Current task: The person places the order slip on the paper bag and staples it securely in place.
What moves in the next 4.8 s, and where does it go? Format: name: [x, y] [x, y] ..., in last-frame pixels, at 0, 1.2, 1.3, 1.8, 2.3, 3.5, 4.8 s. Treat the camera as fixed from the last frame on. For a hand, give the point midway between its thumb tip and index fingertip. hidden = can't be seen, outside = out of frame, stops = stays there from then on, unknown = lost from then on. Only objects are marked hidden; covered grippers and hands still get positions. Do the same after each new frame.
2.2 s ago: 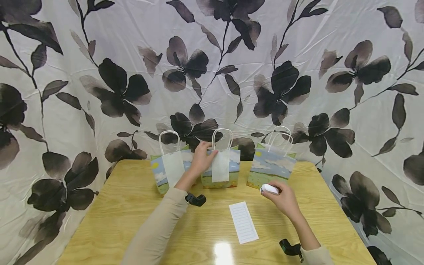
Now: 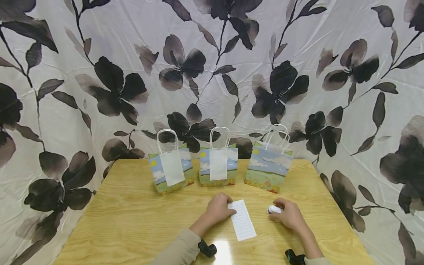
white order slip: [242, 220] [238, 198] [239, 192] [254, 177] [261, 169] [263, 171] [264, 174]
landscape-print paper bag with white handles: [268, 168] [267, 168] [266, 168] [264, 174] [266, 175] [266, 178] [265, 181]
left hand: [228, 205] [233, 183] [236, 180] [248, 165] [254, 159] [256, 155] [257, 158]
right hand: [263, 204] [282, 156] [281, 156] [280, 161] [280, 163] [269, 162] [283, 187]

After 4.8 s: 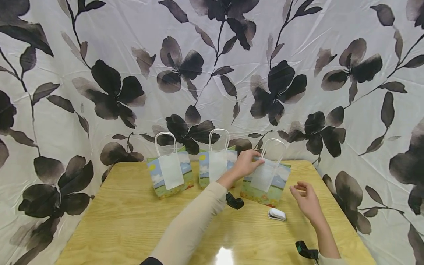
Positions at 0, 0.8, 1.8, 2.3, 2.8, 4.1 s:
small white stapler: [277, 214] [277, 214] [281, 190] [290, 169] [283, 158] [272, 158]
right hand: [283, 188] [270, 212] [271, 186] [274, 166] [270, 157] [262, 161]

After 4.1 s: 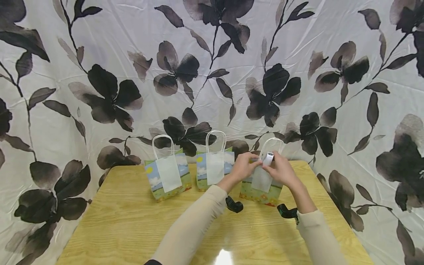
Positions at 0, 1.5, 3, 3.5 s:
small white stapler: [268, 159] [275, 162] [264, 203] hidden
left hand: [255, 160] [255, 158] [242, 163] unknown
right hand: [259, 162] [263, 159] [251, 202] unknown

